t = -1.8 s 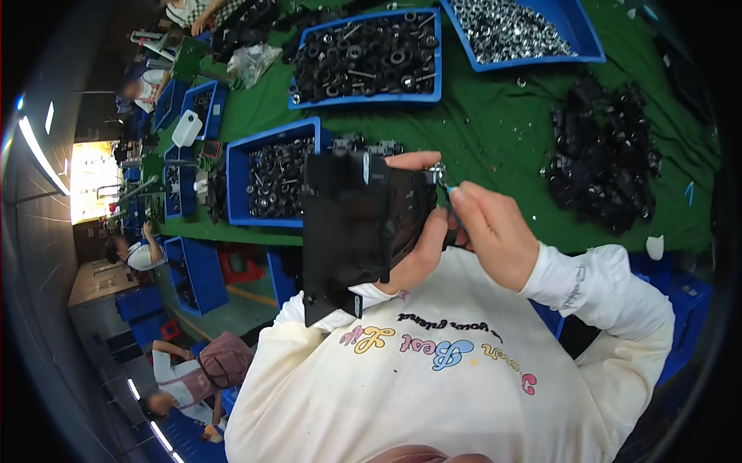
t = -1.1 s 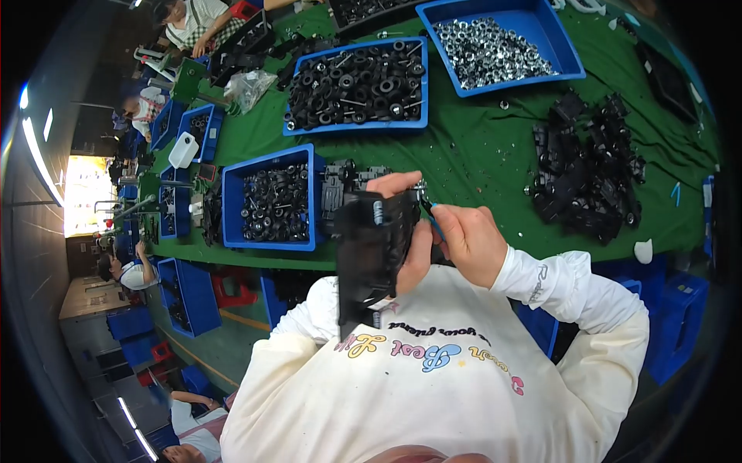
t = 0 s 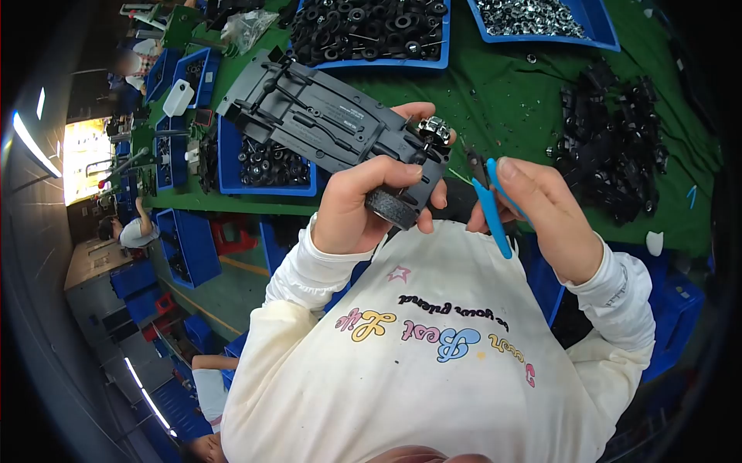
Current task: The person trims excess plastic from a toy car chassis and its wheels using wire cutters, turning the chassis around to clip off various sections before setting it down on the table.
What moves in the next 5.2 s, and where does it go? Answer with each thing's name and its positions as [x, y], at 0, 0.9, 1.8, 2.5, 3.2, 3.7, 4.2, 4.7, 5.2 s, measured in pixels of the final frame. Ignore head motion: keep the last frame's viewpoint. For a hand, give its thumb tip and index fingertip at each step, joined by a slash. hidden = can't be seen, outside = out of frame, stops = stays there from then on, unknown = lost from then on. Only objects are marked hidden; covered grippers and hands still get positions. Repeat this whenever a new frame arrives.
black toy car chassis: [330, 125] [368, 236] [375, 277] [377, 270] [358, 292] [350, 288] [364, 267] [365, 277] [360, 291]
blue-handled wire cutters: [489, 191] [482, 194] [472, 246] [475, 242] [477, 241] [475, 228] [490, 223] [485, 221] [479, 221]
left hand: [407, 165]/[430, 113] [461, 203]/[417, 120] [413, 202]/[432, 172] [442, 226]/[426, 180] [431, 247]/[457, 175] [435, 223]/[450, 162] [430, 190]/[441, 132] [435, 205]/[448, 135] [432, 205]/[444, 137]
right hand: [502, 160]/[480, 206] [490, 196]/[500, 220] [477, 276]/[485, 261] [467, 259]/[483, 251] [465, 269]/[489, 247] [466, 245]/[487, 235] [482, 243]/[507, 234] [474, 245]/[501, 236] [462, 237]/[492, 232]

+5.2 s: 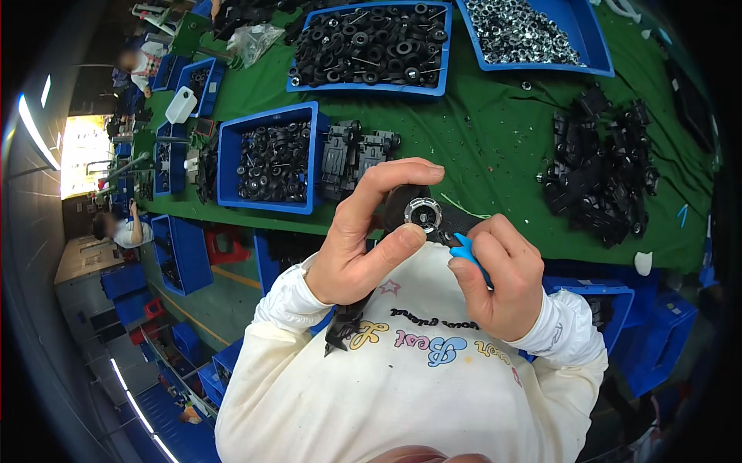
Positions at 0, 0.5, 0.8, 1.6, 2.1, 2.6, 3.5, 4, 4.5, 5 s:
black toy car chassis: [354, 307] [354, 311] [354, 315] [350, 302] [374, 251] [370, 240] [367, 238] [367, 236] [361, 236] [369, 238]
blue-handled wire cutters: [463, 248] [450, 248] [446, 252] [453, 259] [475, 250] [472, 238] [457, 226] stops
left hand: [420, 233]/[434, 172] [414, 230]/[425, 170] [415, 231]/[428, 175] [407, 224]/[419, 168] [420, 263]/[435, 199] [422, 245]/[418, 181] [419, 231]/[408, 174] [415, 228]/[403, 170] [413, 231]/[405, 167] [409, 238]/[417, 181]
right hand: [447, 261]/[475, 258] [442, 255]/[466, 260] [443, 263]/[463, 277] [456, 246]/[461, 290] [464, 285]/[500, 259] [461, 262]/[507, 254] [447, 241]/[486, 202] [449, 240]/[482, 200] [452, 239]/[480, 181] [472, 237]/[475, 202]

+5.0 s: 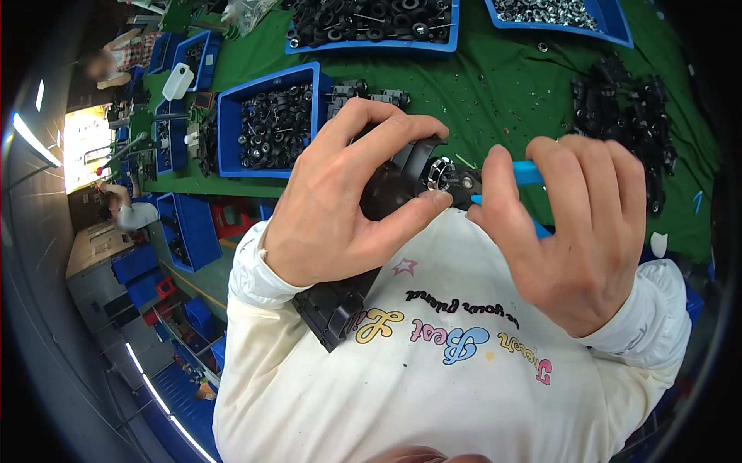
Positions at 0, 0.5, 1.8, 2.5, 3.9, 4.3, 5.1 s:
black toy car chassis: [378, 203] [378, 205] [396, 219] [398, 213] [395, 200] [402, 204] [393, 184]
blue-handled wire cutters: [487, 189] [499, 196] [479, 230] [474, 221] [488, 215] stops
left hand: [426, 201]/[434, 133] [431, 202]/[436, 135] [445, 245]/[467, 178] [438, 227]/[455, 171] [440, 211]/[474, 141] [439, 212]/[484, 148] [437, 193]/[471, 127]
right hand: [501, 203]/[510, 158] [504, 226]/[530, 191] [497, 255]/[536, 269] [494, 219]/[524, 251] [505, 218]/[509, 264] [506, 218]/[527, 262] [493, 214]/[510, 258]

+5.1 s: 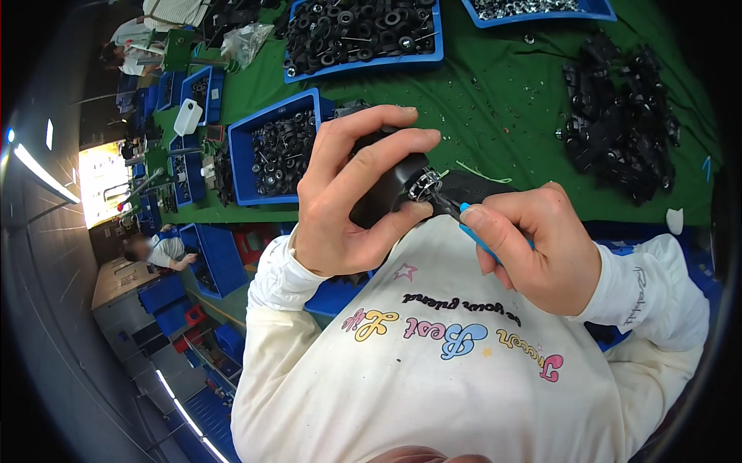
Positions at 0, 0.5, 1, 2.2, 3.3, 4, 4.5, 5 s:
black toy car chassis: [373, 203] [365, 231] [369, 165] [381, 241] [361, 288] [352, 297] [348, 301] [353, 295]
blue-handled wire cutters: [466, 220] [523, 177] [472, 172] [484, 197] [478, 205] [472, 219] [470, 214] [464, 206]
left hand: [420, 205]/[435, 141] [401, 187]/[383, 109] [411, 150]/[395, 87] [447, 189]/[453, 109] [434, 208]/[444, 134] [427, 219]/[435, 140] [424, 220]/[439, 145] [430, 205]/[433, 140]
right hand: [468, 219]/[495, 259] [561, 134]/[514, 222] [473, 171]/[493, 215] [485, 219]/[508, 225] [475, 225]/[492, 228] [467, 238]/[490, 235] [467, 233]/[485, 239] [462, 219]/[473, 228]

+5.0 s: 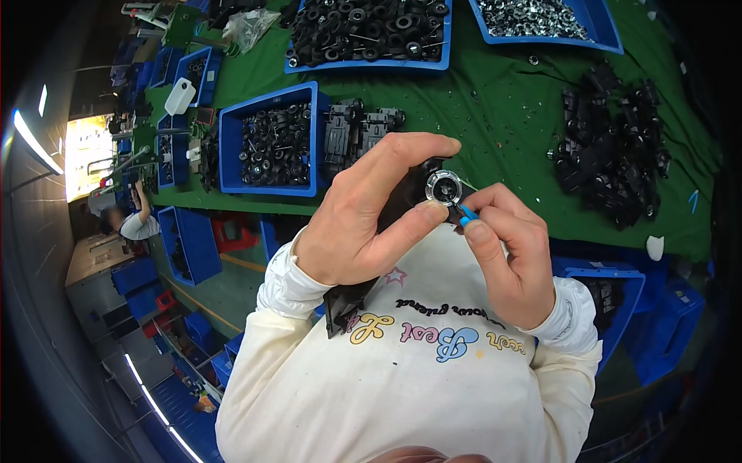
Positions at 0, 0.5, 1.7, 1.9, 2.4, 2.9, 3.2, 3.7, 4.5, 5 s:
black toy car chassis: [354, 294] [355, 290] [382, 252] [361, 213] [395, 134] [438, 104] [442, 114] [442, 121] [448, 122] [437, 128]
blue-handled wire cutters: [466, 215] [462, 223] [481, 233] [493, 227] [495, 126] [492, 122] [483, 148] [476, 155] [471, 156] [467, 157]
left hand: [437, 212]/[449, 148] [433, 205]/[443, 147] [430, 181]/[454, 134] [393, 121]/[434, 117] [416, 114]/[462, 137] [462, 125]/[458, 127] [463, 137]/[457, 142] [461, 140]/[455, 153] [460, 149]/[458, 156] [457, 151]/[453, 156]
right hand: [464, 228]/[471, 237] [459, 228]/[467, 236] [480, 177]/[464, 242] [502, 176]/[523, 245] [470, 129]/[468, 127] [491, 120]/[503, 137] [477, 141]/[489, 146] [473, 155]/[484, 155] [472, 155]/[481, 160] [468, 156]/[478, 164]

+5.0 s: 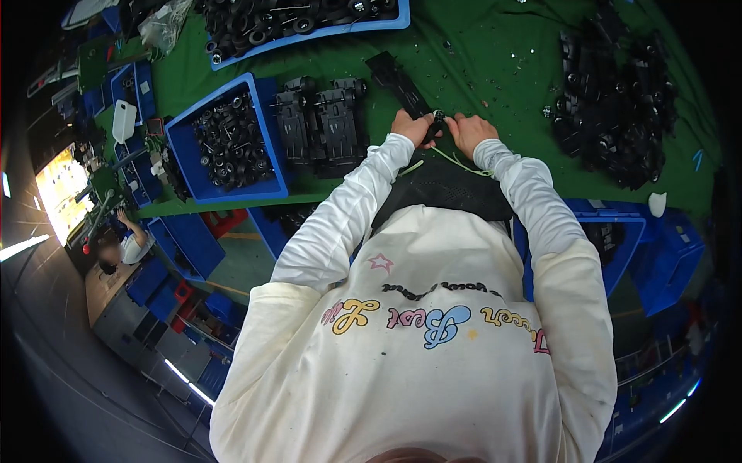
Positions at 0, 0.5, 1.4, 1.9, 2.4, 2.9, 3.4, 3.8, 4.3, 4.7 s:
black toy car chassis: [406, 90] [398, 96] [412, 87] [411, 88] [412, 78] [416, 78] [412, 75] [414, 73] [419, 69] [431, 70]
left hand: [435, 116]/[430, 120] [430, 118]/[432, 125] [439, 115]/[436, 117] [439, 120]/[433, 115] [423, 117]/[411, 95] [424, 116]/[409, 90] [421, 116]/[410, 97] [421, 114]/[411, 100] stops
right hand: [448, 121]/[461, 125] [446, 121]/[456, 127] [461, 123]/[472, 127] [460, 123]/[472, 129] [461, 122]/[472, 128] [461, 121]/[471, 128] [445, 123]/[459, 125] [437, 118]/[456, 116] [434, 116]/[452, 113] [433, 109]/[448, 117]

